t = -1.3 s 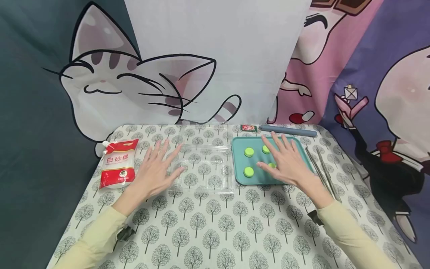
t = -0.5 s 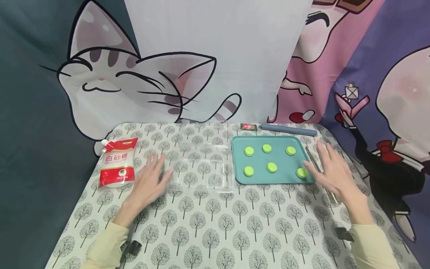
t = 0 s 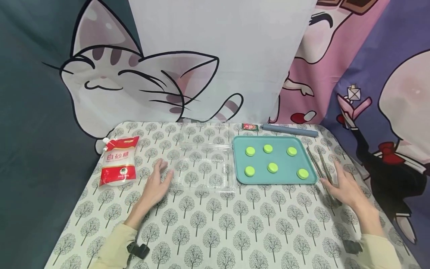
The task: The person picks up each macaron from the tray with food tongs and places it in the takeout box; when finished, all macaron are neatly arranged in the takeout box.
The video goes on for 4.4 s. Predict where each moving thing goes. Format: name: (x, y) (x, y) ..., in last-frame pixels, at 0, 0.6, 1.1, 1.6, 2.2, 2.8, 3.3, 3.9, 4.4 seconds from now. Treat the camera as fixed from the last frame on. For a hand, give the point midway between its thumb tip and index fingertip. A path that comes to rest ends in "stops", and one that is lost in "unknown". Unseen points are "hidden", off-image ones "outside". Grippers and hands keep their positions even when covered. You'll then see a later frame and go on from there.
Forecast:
metal food tongs: (324, 173) (324, 172) (328, 171) (330, 176) (325, 188) (324, 194) (309, 182) (271, 166) (237, 161)
green macaron: (303, 174) (303, 174) (303, 174) (303, 174) (303, 174) (302, 174) (283, 161) (244, 150) (212, 152)
right hand: (331, 168) (331, 183) (339, 180) (341, 188) (339, 203) (336, 205) (320, 195) (282, 178) (249, 170)

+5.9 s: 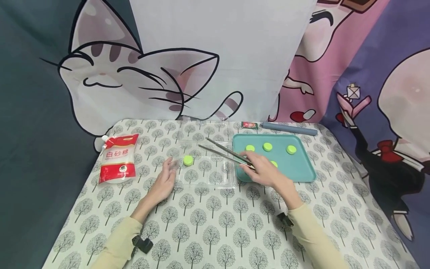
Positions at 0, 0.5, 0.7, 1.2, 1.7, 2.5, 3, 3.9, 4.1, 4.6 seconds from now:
metal food tongs: (227, 152) (266, 154) (283, 157) (304, 164) (306, 166) (302, 162) (291, 157) (251, 159) (241, 161) (229, 164)
green macaron: (292, 149) (292, 149) (292, 149) (292, 149) (292, 149) (288, 145) (272, 137) (227, 142) (215, 148) (206, 158)
right hand: (239, 162) (277, 166) (292, 168) (313, 175) (316, 177) (312, 176) (300, 171) (260, 169) (250, 170) (237, 171)

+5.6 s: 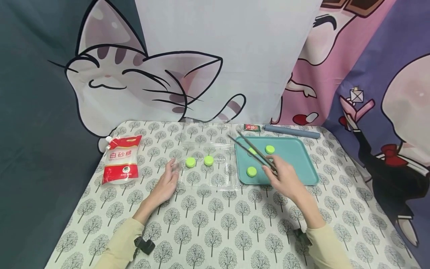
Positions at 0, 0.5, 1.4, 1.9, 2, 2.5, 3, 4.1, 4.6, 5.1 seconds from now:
metal food tongs: (255, 152) (280, 153) (287, 165) (286, 164) (286, 163) (277, 159) (258, 164) (240, 164) (259, 154) (270, 158)
green macaron: (270, 149) (270, 149) (270, 149) (270, 148) (269, 147) (255, 141) (232, 151) (223, 161) stops
right hand: (264, 164) (289, 165) (296, 173) (295, 174) (294, 173) (285, 170) (267, 174) (249, 169) (270, 166) (281, 169)

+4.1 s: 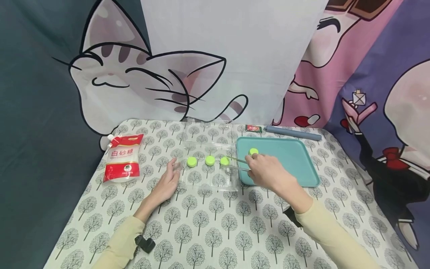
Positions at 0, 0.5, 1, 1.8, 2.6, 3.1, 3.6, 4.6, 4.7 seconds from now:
metal food tongs: (242, 164) (262, 155) (272, 159) (271, 165) (260, 155) (232, 166) (217, 177) (241, 164) (248, 163)
green macaron: (253, 152) (253, 152) (253, 152) (254, 152) (238, 136) (206, 156) (191, 174) stops
right hand: (251, 170) (272, 166) (283, 170) (279, 176) (270, 165) (243, 174) (227, 181) (252, 173) (259, 172)

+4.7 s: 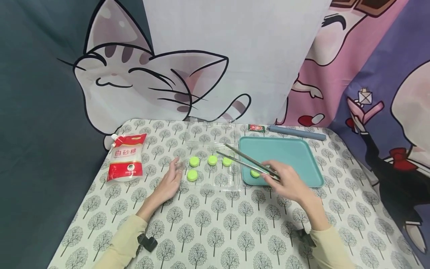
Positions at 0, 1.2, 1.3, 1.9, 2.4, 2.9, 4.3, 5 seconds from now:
metal food tongs: (251, 163) (282, 187) (282, 186) (284, 178) (269, 171) (245, 174) (264, 165) (295, 171)
green macaron: (255, 173) (256, 172) (256, 171) (258, 158) (241, 154) (217, 164) (210, 177) (210, 177)
right hand: (261, 172) (292, 198) (292, 198) (294, 190) (280, 182) (256, 181) (276, 176) (305, 183)

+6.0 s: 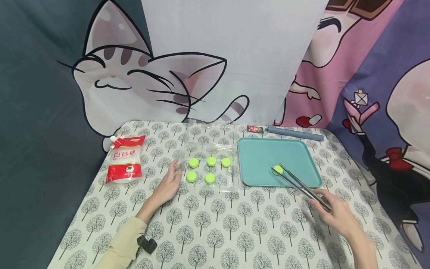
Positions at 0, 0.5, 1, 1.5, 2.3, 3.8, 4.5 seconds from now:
metal food tongs: (302, 188) (302, 187) (294, 179) (269, 175) (247, 175) (320, 149) (336, 169)
green macaron: (277, 170) (277, 170) (265, 161) (240, 162) (226, 175) stops
right hand: (312, 197) (312, 198) (305, 189) (283, 183) (257, 181) (329, 162) (347, 180)

